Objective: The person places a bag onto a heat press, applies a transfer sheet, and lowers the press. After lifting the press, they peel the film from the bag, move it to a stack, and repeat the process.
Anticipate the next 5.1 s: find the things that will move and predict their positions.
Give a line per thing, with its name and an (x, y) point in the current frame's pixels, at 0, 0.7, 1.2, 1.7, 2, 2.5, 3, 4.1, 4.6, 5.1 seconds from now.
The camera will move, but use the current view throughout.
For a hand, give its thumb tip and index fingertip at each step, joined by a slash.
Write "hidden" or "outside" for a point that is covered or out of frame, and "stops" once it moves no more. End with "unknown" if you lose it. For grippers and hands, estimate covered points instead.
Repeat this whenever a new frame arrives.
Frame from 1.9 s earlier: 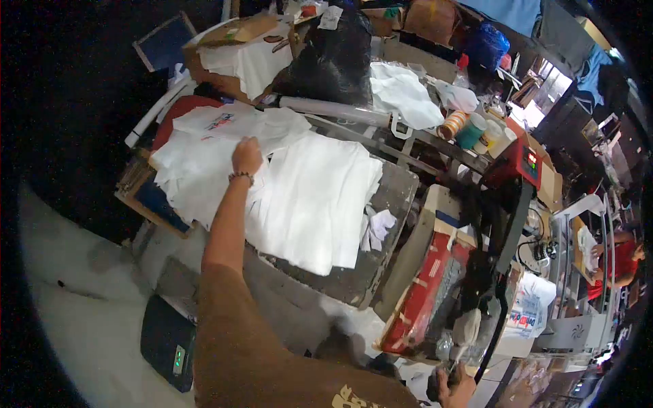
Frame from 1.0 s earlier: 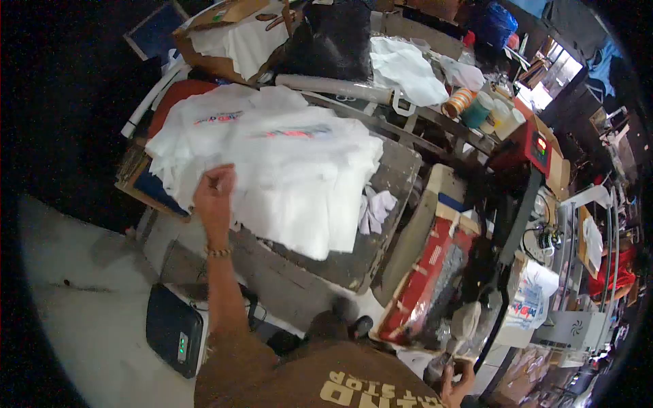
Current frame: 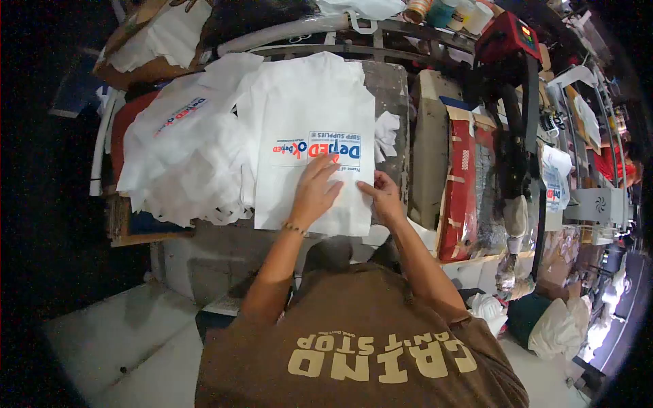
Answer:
white tote bag with printed logo: (314, 153) (321, 161) (325, 161) stops
translucent transfer film: (316, 150) (320, 155) (326, 158) (323, 162) (322, 162) (325, 162) (326, 160) (328, 159) (317, 162) (316, 164)
left hand: (336, 180)/(333, 166) (347, 162)/(343, 163) (303, 138)/(297, 127) (287, 148)/(284, 142) (304, 174)/(306, 170) (309, 159)/(305, 140) (357, 142)/(366, 134) (313, 183)/(318, 180) (292, 196)/(291, 196) (291, 174)/(292, 174)
right hand: (359, 181)/(368, 168) (363, 192)/(359, 176) (364, 192)/(362, 174) (366, 194)/(364, 176) (368, 195)/(366, 177) (371, 189)/(368, 173) (378, 148)/(372, 147) (381, 146)/(372, 146) stops

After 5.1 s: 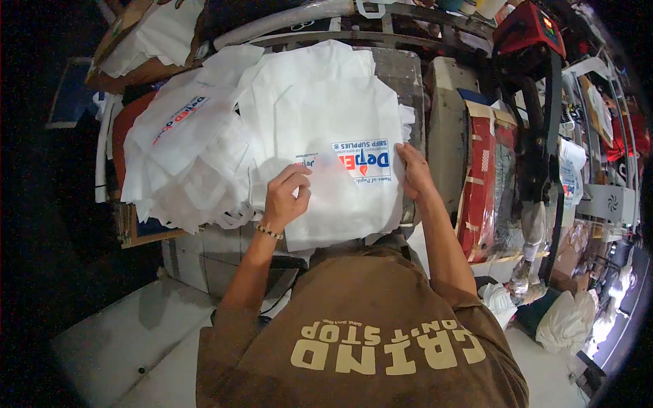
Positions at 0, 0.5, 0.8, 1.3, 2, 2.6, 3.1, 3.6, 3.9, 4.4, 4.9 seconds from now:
white tote bag with printed logo: (339, 163) (340, 164) (340, 162) (336, 157) (327, 136) (327, 136) (327, 136) (332, 146) (331, 159) (533, 305) (555, 358)
heat press upper platen with handle: (507, 186) (507, 186) (507, 186) (507, 186) (507, 186) (508, 182) (565, 240) (596, 134) (600, 115) stops
translucent transfer film: (329, 168) (303, 144) (295, 135) (260, 109) hidden hidden hidden hidden hidden hidden hidden
left hand: (303, 180)/(304, 180) (282, 115)/(284, 116) (290, 95)/(291, 97) (215, 139)/(215, 139) (399, 242)/(395, 235) (552, 191)/(545, 170) (588, 249)/(588, 238) (377, 217)/(378, 193) (363, 207)/(367, 186) (452, 323)/(467, 302) (445, 311)/(449, 297)
right hand: (398, 142)/(388, 141) (397, 141)/(390, 143) (398, 143)/(392, 145) (399, 137)/(395, 135) (531, 263)/(536, 260) (510, 300)/(530, 268) unknown

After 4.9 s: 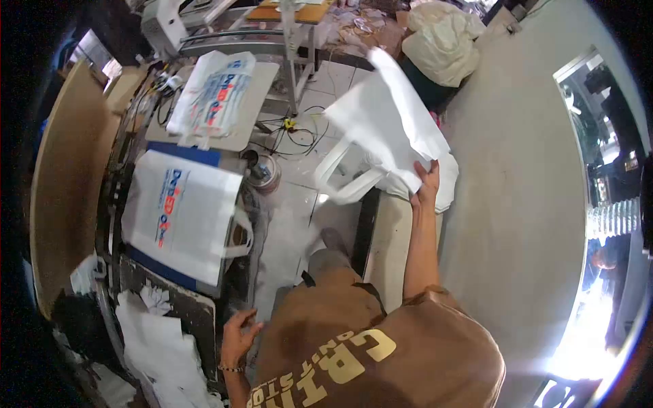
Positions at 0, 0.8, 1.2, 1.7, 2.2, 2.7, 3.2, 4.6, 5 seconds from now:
white tote bag with printed logo: (388, 122) (421, 160) (269, 243) stops
white tote bag with printed logo: (168, 407) (168, 407) (168, 407) (168, 407) outside (157, 375) (171, 338) (181, 336) (185, 335)
translucent transfer film: hidden hidden hidden hidden outside (153, 386) (154, 350) (159, 347) (168, 347)
left hand: (259, 323)/(252, 312) (275, 312)/(268, 315) (195, 234)/(177, 230) (170, 233)/(157, 232) (168, 407)/(164, 407) outside/(142, 406) (205, 376)/(196, 373) (157, 335)/(159, 335) (172, 362)/(164, 365)
right hand: (412, 162)/(427, 147) (402, 184)/(413, 195) (350, 171)/(359, 162) (177, 210)/(163, 189) unknown

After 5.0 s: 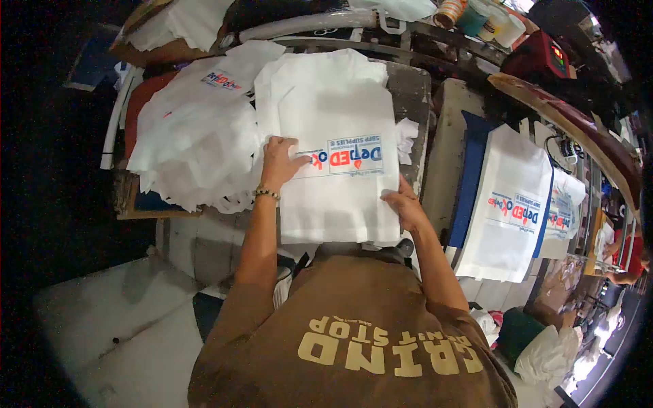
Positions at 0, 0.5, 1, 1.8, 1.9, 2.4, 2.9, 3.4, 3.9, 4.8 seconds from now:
white tote bag with printed logo: (337, 163) (338, 169) (338, 168) (340, 166) (339, 168) (337, 166) (338, 159) (497, 262) (509, 353) (470, 352)
translucent transfer film: (335, 157) (339, 164) (335, 165) (339, 166) (339, 167) (352, 173) (305, 273) hidden hidden hidden
left hand: (304, 155)/(291, 136) (306, 161)/(296, 146) (319, 180)/(320, 178) (336, 202)/(334, 202) (340, 208)/(339, 208) (350, 223)/(350, 220) (279, 250)/(279, 251) (264, 239)/(262, 231) (333, 259)/(331, 252) (430, 316)/(423, 306)
right hand: (384, 195)/(384, 168) (384, 205)/(379, 189) (382, 198)/(380, 185) (383, 199)/(381, 184) (383, 199)/(381, 184) (384, 195)/(383, 182) (385, 177)/(387, 163) (478, 308)/(498, 277) (494, 373)/(494, 374) (459, 348)/(448, 355)

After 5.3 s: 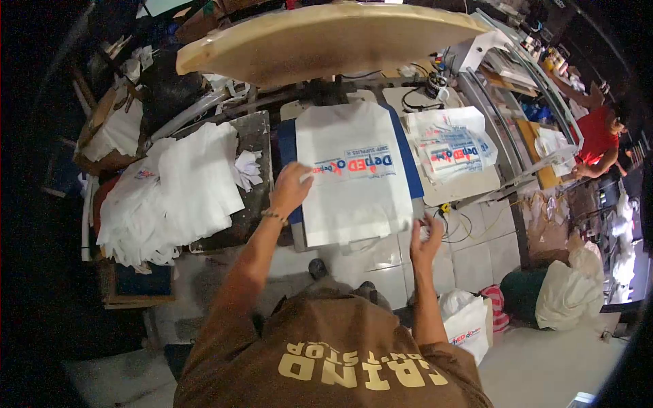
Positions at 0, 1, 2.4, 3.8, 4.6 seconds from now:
white tote bag with printed logo: (353, 173) (352, 175) (351, 175) (459, 337) (480, 329)
translucent transfer film: (351, 166) (352, 167) (366, 271) hidden hidden
left hand: (310, 177)/(308, 172) (330, 181)/(331, 178) (329, 260)/(328, 259) (280, 309)/(281, 306) (238, 229)/(234, 217)
right hand: (418, 222)/(429, 212) (400, 197)/(404, 187) (400, 194)/(403, 181) (449, 339)/(434, 336) (442, 316)/(434, 322)

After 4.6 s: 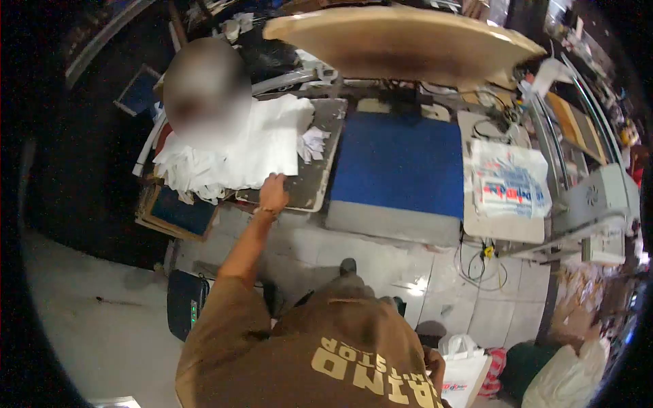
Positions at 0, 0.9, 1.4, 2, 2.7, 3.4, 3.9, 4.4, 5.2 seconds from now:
plain white tote bag: (267, 143) (265, 186) (402, 184) (399, 178) (408, 173) (410, 170) (405, 175) (405, 175) hidden
logo transfer sheet: (507, 192) (507, 192) (507, 192) (508, 193) (508, 194) (506, 182) (408, 162) hidden hidden
heat press upper platen with handle: (403, 46) (403, 46) (403, 46) (403, 46) (403, 46) (403, 46) (403, 46) (415, 89) (429, 169)
left hand: (284, 190)/(284, 179) (253, 193)/(250, 187) (361, 157)/(358, 156) (373, 149)/(363, 144) (410, 180)/(403, 156) (430, 177)/(417, 152) (381, 156)/(383, 140) unknown
right hand: (436, 350)/(425, 353) (273, 181)/(273, 178) (464, 229)/(430, 227) (487, 189)/(498, 186) (495, 186)/(497, 195) (501, 161)/(502, 168) (399, 181)/(408, 163) unknown

